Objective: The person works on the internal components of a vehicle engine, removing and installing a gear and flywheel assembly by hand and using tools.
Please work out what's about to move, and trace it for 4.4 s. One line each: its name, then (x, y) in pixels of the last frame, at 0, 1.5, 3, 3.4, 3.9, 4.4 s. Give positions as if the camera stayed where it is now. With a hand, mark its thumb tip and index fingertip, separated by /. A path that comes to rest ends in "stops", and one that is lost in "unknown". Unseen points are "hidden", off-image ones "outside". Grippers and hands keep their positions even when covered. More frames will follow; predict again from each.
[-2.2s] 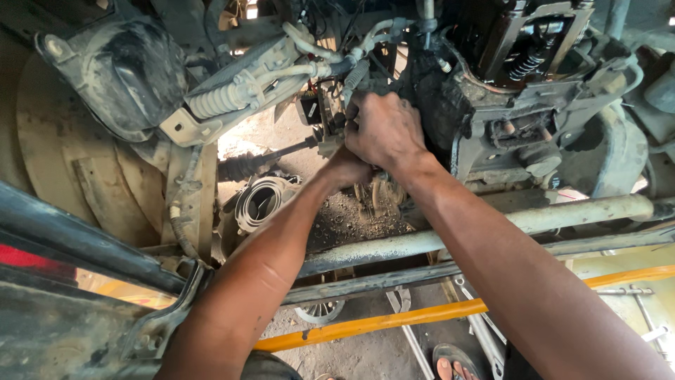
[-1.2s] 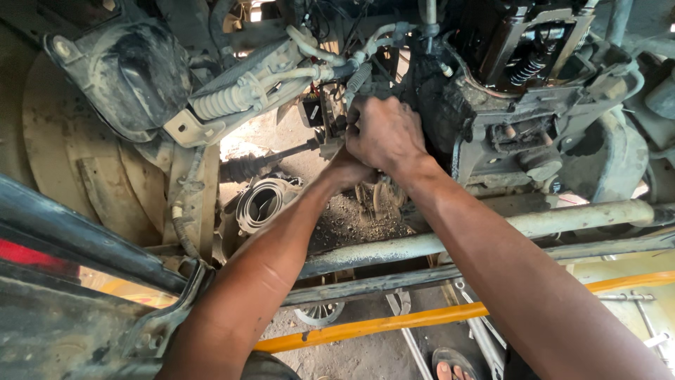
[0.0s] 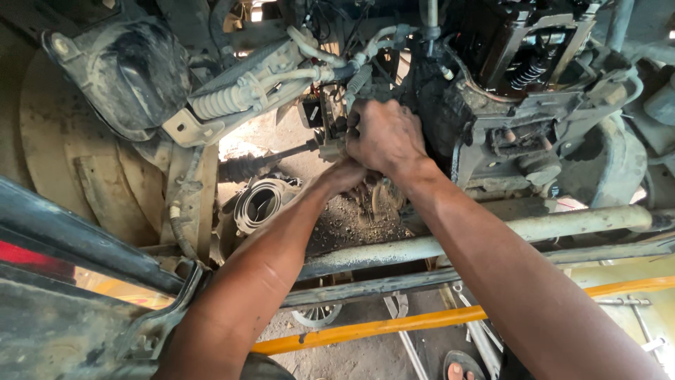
metal flywheel holding wrench with curved jaws: (404, 332) (404, 332) (404, 332) (404, 332) (403, 314) (408, 362)
left hand: (377, 167)/(379, 180) (389, 180)/(390, 177) (391, 259)/(388, 236) (396, 267)/(375, 229) (402, 267)/(366, 224) (403, 271)/(368, 230)
right hand: (361, 140)/(356, 128) (348, 142)/(355, 123) (425, 292)/(432, 265) outside/(404, 379) (404, 346)/(398, 315) (404, 371)/(417, 370)

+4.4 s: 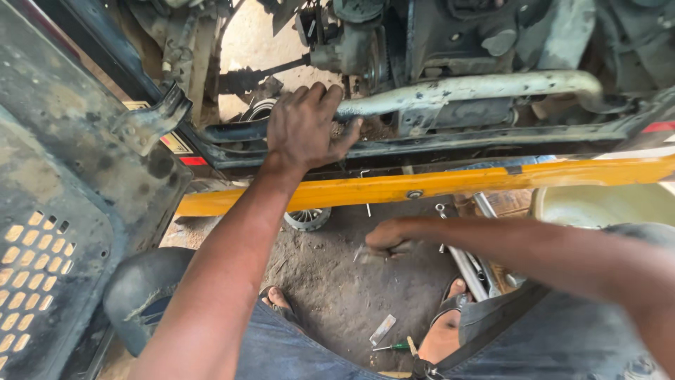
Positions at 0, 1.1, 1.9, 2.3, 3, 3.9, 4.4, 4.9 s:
metal flywheel holding wrench with curved jaws: (378, 250) (278, 26) (317, 90) (310, 86) (339, 92) (344, 95) (344, 105) (343, 105)
left hand: (360, 119)/(334, 92) outside (318, 55)/(324, 79) (313, 43)/(320, 68) (328, 52)/(344, 86) (342, 83)/(339, 83) (357, 82)/(351, 80) (354, 54)/(359, 65)
right hand: (373, 256)/(387, 260) (290, 45)/(285, 5) (293, 36)/(317, 36) (297, 52)/(313, 35) (334, 80)/(340, 70) (329, 64)/(330, 56) (327, 24)/(331, 26) (324, 1)/outside

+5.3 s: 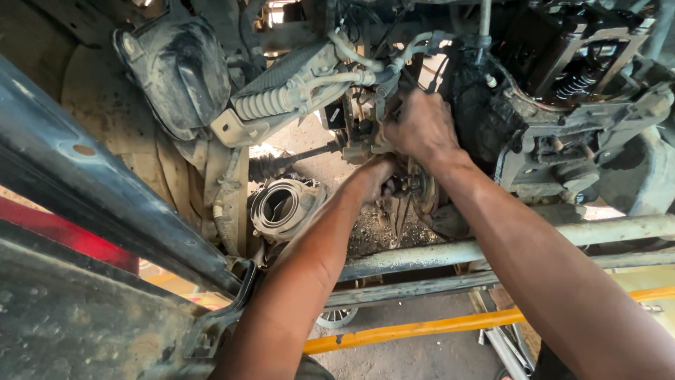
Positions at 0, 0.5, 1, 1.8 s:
left hand: (403, 164)/(409, 172) (404, 164)/(408, 174) (408, 167)/(412, 175) (407, 201)/(409, 193)

